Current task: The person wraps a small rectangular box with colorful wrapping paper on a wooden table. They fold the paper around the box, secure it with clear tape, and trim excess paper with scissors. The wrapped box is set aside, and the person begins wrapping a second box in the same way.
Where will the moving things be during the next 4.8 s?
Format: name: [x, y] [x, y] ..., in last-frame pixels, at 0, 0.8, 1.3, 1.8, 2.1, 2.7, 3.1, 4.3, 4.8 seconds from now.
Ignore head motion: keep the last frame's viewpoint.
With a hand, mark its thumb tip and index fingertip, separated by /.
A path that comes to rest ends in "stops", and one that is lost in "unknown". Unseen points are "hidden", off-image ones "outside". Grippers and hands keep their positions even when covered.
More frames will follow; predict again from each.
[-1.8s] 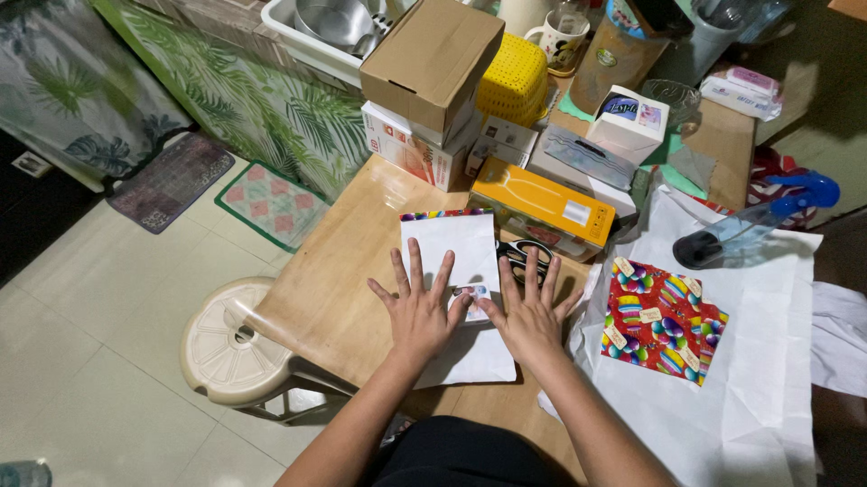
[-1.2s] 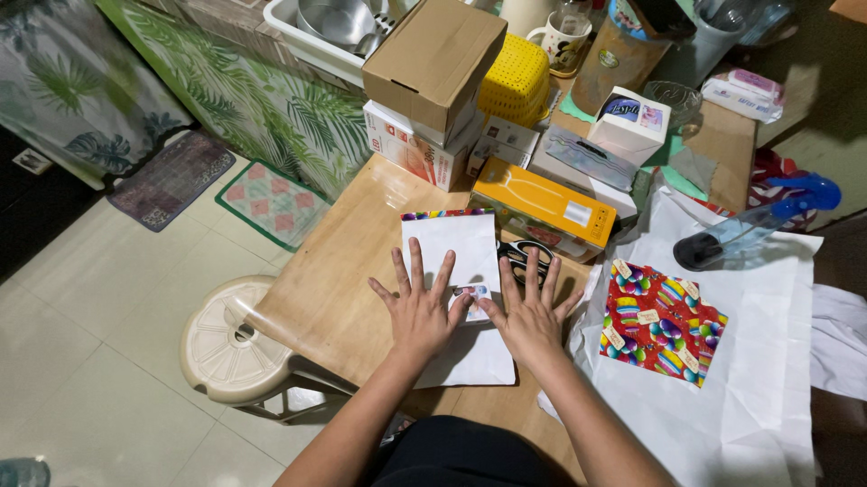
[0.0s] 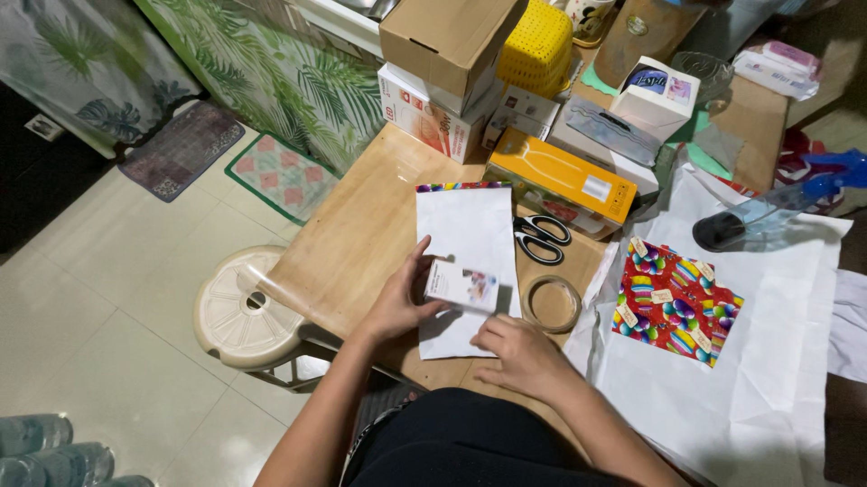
small white printed box: [462, 287] [460, 277] [454, 270] [452, 268] [454, 270] [461, 295] stops
colorful wrapping paper sheet with white back: [466, 264] [466, 263] [451, 256] [451, 256] [453, 259] [454, 282] stops
roll of clear tape: [551, 303] [551, 303] [551, 303] [551, 303] [551, 303] [546, 273] [521, 290] [513, 312] [514, 333]
left hand: [448, 309]/[428, 236] [442, 295]/[429, 255] [430, 286]/[413, 271] [428, 282]/[419, 269] [426, 280]/[416, 265] [470, 280]/[469, 250] [516, 328]/[506, 240] [489, 291]/[472, 259] [520, 312]/[498, 252]
right hand: [479, 378]/[478, 348] [480, 287]/[490, 269] [479, 290]/[486, 256] [479, 284]/[484, 267] [511, 266]/[512, 249] [558, 266]/[562, 261] [524, 278]/[521, 280] [535, 275]/[535, 271] [532, 268]/[534, 265]

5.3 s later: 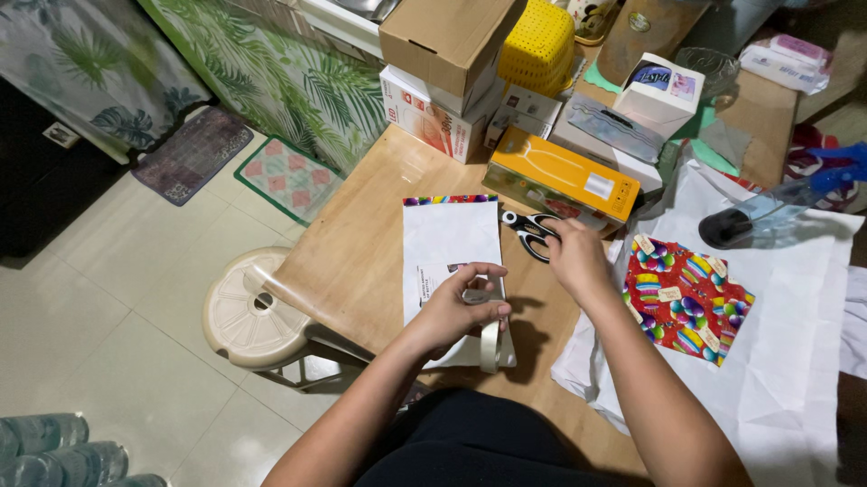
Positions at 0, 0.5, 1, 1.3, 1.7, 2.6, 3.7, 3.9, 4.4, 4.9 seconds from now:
colorful wrapping paper sheet with white back: [455, 271] [455, 271] [455, 271] [455, 271] [455, 271] [455, 271] [455, 271] [455, 271] [452, 272] [459, 249]
roll of clear tape: [490, 344] [479, 340] [470, 342] [469, 352] [466, 357] [547, 273] [524, 309] stops
black and white scissors: [530, 229] [538, 244] [584, 314] [578, 315] [576, 316] [577, 251] [560, 249] stops
left hand: [506, 309]/[505, 275] [493, 304]/[493, 269] [484, 304]/[491, 266] [490, 318]/[502, 281] [492, 325]/[504, 284] [561, 306]/[611, 289] [489, 291]/[497, 266] [484, 288]/[480, 255] [448, 336]/[457, 327] [433, 290]/[431, 262]
right hand: [546, 238]/[546, 219] [560, 276]/[555, 237] [582, 346]/[571, 316] [575, 348]/[565, 316] [575, 351]/[561, 324] [585, 273]/[597, 251] [504, 266]/[510, 257] [508, 260]/[513, 259] [473, 301]/[467, 216] [482, 316]/[497, 224]

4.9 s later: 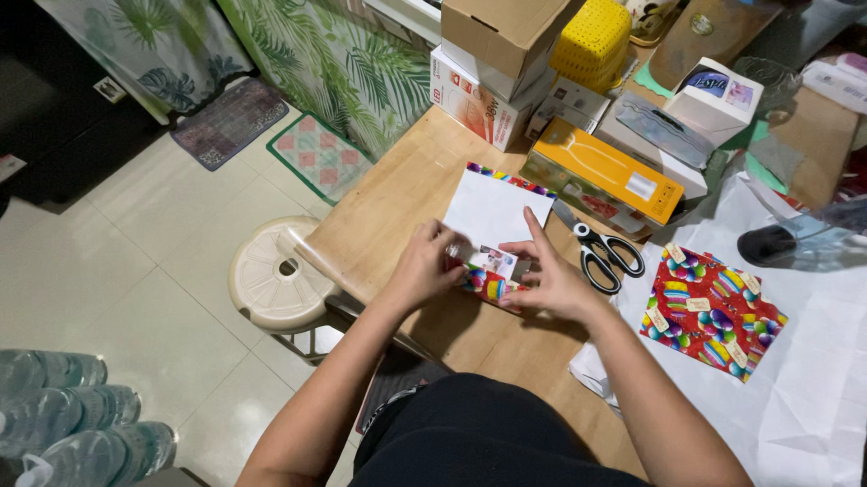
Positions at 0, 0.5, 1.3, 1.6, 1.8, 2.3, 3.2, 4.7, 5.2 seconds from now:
small white printed box: [489, 261] [479, 261] [481, 258] [473, 259] [471, 260] [469, 260] [472, 259] [466, 222] [479, 220]
colorful wrapping paper sheet with white back: [493, 231] [473, 235] [477, 232] [474, 232] [473, 234] [472, 233] [472, 230] [467, 266] [477, 254]
left hand: [460, 271]/[462, 243] [463, 285]/[449, 250] [463, 275]/[458, 255] [462, 273]/[454, 254] [462, 274]/[455, 254] [461, 274]/[454, 253] [482, 273]/[455, 254] [428, 313]/[423, 303] [438, 312]/[442, 299]
right hand: [507, 302]/[532, 212] [512, 284]/[519, 200] [516, 266]/[544, 205] [502, 264]/[499, 261] [495, 265]/[497, 265] [491, 262]/[494, 263] [492, 257]/[500, 233] [484, 237]/[478, 197] [473, 332]/[473, 310]

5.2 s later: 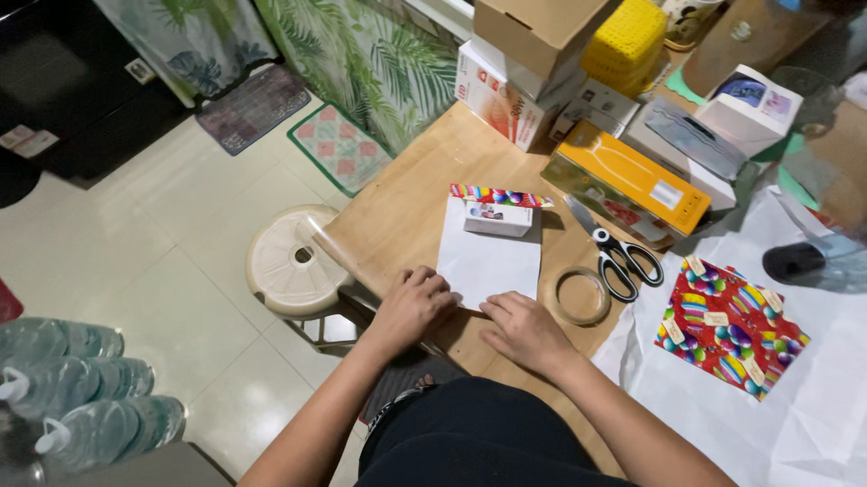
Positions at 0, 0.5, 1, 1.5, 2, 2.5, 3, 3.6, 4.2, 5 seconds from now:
small white printed box: [497, 219] [503, 214] [497, 241] hidden hidden hidden hidden hidden hidden hidden
colorful wrapping paper sheet with white back: [493, 253] [492, 244] [502, 234] [481, 247] [497, 242] [479, 249] [481, 251] [479, 250] [482, 250] [488, 250]
left hand: [450, 309]/[455, 296] [485, 222]/[491, 164] [477, 251]/[488, 214] [479, 251]/[487, 223] [484, 267]/[478, 242] [478, 281]/[463, 261] [461, 242]/[451, 233] [500, 284]/[490, 239] [483, 280]/[482, 238] [521, 196]/[531, 189]
right hand: [484, 331]/[486, 310] [498, 299]/[499, 295] [510, 259]/[513, 254] [511, 240]/[517, 235] [509, 278]/[509, 270] [502, 257]/[502, 252] [494, 243]/[501, 232] [497, 236]/[501, 231] [495, 283]/[503, 232] [572, 274]/[568, 264]

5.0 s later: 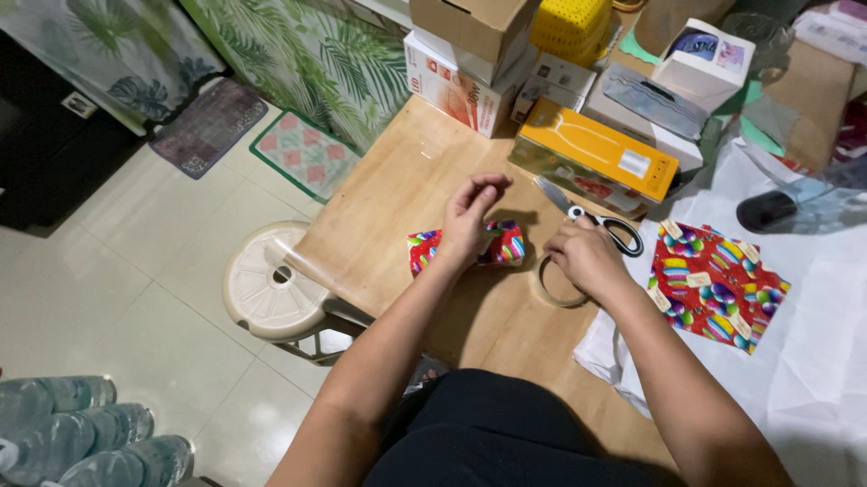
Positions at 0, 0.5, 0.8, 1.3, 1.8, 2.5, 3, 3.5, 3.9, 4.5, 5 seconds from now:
roll of clear tape: [561, 279] [545, 233] [533, 201] [538, 189] [529, 188] [515, 199] [522, 221] [524, 237] [520, 239] [524, 238] [533, 226]
black and white scissors: [591, 221] [591, 221] [591, 221] [591, 221] [591, 221] [591, 221] [593, 222] [611, 221] [594, 217] [590, 224] [587, 205]
left hand: [492, 189]/[501, 180] [518, 223]/[531, 205] [521, 217]/[526, 192] [525, 221]/[515, 177] [525, 220]/[515, 176] [511, 204]/[505, 169] [509, 210]/[513, 178] [519, 227]/[531, 193] [520, 232]/[535, 198] [523, 238]/[531, 183] [522, 228]/[515, 171]
right hand: [554, 258]/[549, 248] [547, 229]/[532, 223] [568, 183]/[559, 183] [541, 188]/[547, 170] [538, 181]/[542, 177] [581, 184]/[576, 175] [610, 253]/[605, 209] [611, 265]/[617, 227] [605, 263]/[608, 223] [612, 271]/[605, 232] [618, 259]/[616, 198]

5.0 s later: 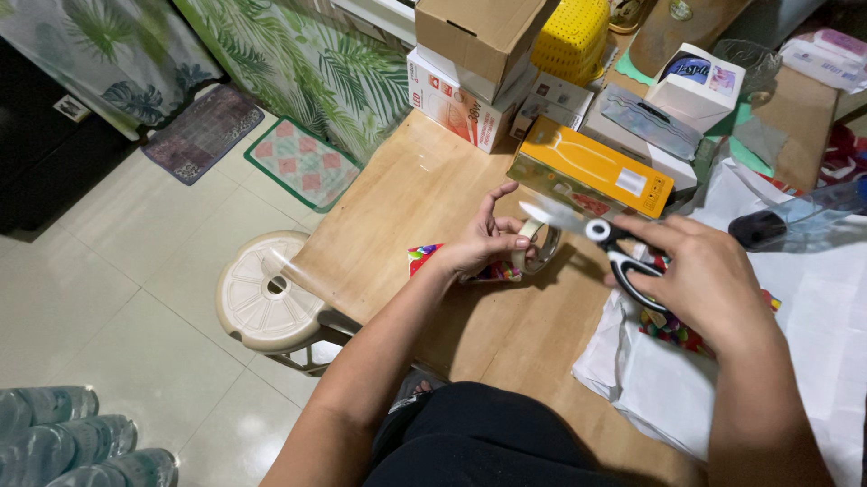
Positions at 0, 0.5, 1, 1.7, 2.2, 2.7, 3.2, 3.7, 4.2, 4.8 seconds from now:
roll of clear tape: [536, 245] [530, 233] [534, 236] [546, 323] stops
black and white scissors: [608, 238] [586, 250] [577, 254] stops
left hand: [523, 244]/[516, 187] [518, 235]/[511, 183] [520, 239]/[513, 182] [477, 186]/[521, 188] [477, 187]/[520, 191] [456, 183]/[485, 165] [473, 293]/[467, 263] [491, 304]/[470, 260] stops
right hand: [619, 279]/[618, 219] [592, 271]/[609, 244] [550, 224]/[553, 213] [547, 250]/[549, 239] [526, 195]/[530, 193] [481, 264]/[516, 221] [480, 260]/[513, 212] [472, 238]/[474, 235] [467, 241]/[468, 237] [473, 235]/[475, 222]

